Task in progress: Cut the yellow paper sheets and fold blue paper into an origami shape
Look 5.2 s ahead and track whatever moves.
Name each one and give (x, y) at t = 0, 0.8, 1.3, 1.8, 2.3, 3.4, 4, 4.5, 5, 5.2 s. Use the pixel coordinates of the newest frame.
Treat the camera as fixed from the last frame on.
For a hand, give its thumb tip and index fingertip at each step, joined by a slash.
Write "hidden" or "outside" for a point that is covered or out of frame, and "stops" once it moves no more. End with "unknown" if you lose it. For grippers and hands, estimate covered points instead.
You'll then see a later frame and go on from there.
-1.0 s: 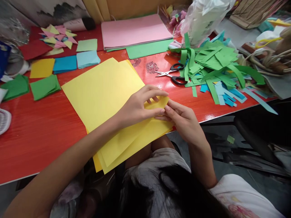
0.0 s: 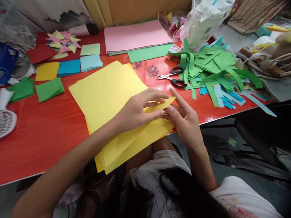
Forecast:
large light yellow paper sheet: (116, 104) (164, 77) (174, 65) (151, 86) (150, 86) (147, 87) stops
left hand: (166, 114)/(172, 101) (153, 120)/(165, 113) (159, 103)/(153, 108) (165, 136)/(175, 120) (163, 120)/(174, 114) (162, 120)/(164, 119) stops
right hand: (168, 108)/(170, 88) (207, 86)/(210, 80) (187, 105)/(175, 93) (169, 120)/(161, 127) (167, 112)/(180, 133) (168, 110)/(166, 123) stops

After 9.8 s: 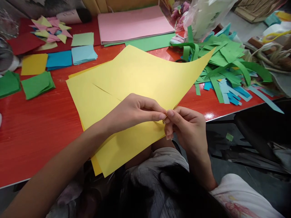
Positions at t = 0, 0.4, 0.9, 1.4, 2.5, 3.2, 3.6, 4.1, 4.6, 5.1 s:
large light yellow paper sheet: (145, 79) (146, 79) (146, 79) (146, 79) (145, 79) (145, 79) (144, 78) (143, 75) stops
left hand: (166, 117)/(167, 117) (166, 117)/(167, 118) (165, 117)/(167, 118) (165, 116)/(166, 118) (165, 115)/(166, 119) (165, 115)/(170, 115) (164, 114)/(168, 115) (161, 112)/(161, 117) (156, 111)/(159, 116) (157, 113)/(158, 115)
right hand: (167, 111)/(167, 123) (167, 112)/(166, 123) (167, 112)/(167, 124) (166, 112)/(166, 123) (165, 112)/(166, 123) (166, 112)/(167, 121) (166, 112)/(164, 119) (163, 113)/(163, 119) (161, 110)/(160, 105) (159, 111)/(159, 107)

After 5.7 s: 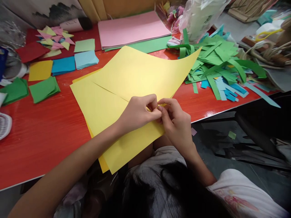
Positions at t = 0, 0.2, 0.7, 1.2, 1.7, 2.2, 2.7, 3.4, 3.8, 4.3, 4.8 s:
left hand: (158, 111)/(153, 114) (158, 110)/(153, 113) (156, 112)/(158, 113) (158, 111)/(157, 113) (156, 112)/(159, 114) stops

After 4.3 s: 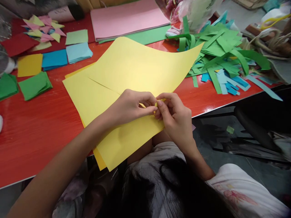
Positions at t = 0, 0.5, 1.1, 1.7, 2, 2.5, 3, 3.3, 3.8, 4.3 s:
large light yellow paper sheet: (139, 69) (139, 69) (139, 69) (139, 69) (139, 69) (139, 69) (140, 69) (139, 68) (147, 96) (159, 80)
left hand: (155, 108)/(157, 110) (153, 107)/(157, 111) (154, 107)/(157, 111) (155, 106)/(157, 110) (158, 105)/(157, 112) (159, 104)/(156, 112) (154, 107)/(157, 110) (157, 110)/(159, 110) (109, 74)/(107, 65) (112, 76)/(110, 69)
right hand: (158, 103)/(157, 102) (158, 103)/(157, 101) (158, 103)/(157, 102) (162, 104)/(158, 103) (160, 105)/(160, 104) (160, 107)/(160, 106) (160, 107)/(161, 106) (161, 106)/(164, 108) (204, 108)/(204, 108) (206, 100)/(206, 86)

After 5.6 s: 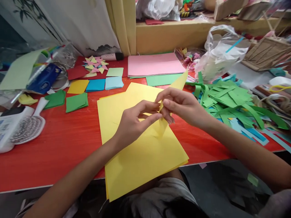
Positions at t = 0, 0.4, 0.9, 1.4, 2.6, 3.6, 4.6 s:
left hand: (163, 116)/(161, 111) (161, 116)/(162, 116) (161, 119)/(163, 116) (162, 121)/(162, 120) (163, 123)/(161, 120) (160, 119)/(159, 123) (162, 122)/(160, 121)
right hand: (164, 102)/(159, 105) (163, 112)/(163, 110) (162, 112)/(164, 111) (163, 114)/(165, 114) (164, 114)/(161, 114) (159, 126)/(156, 117) (157, 133)/(153, 116)

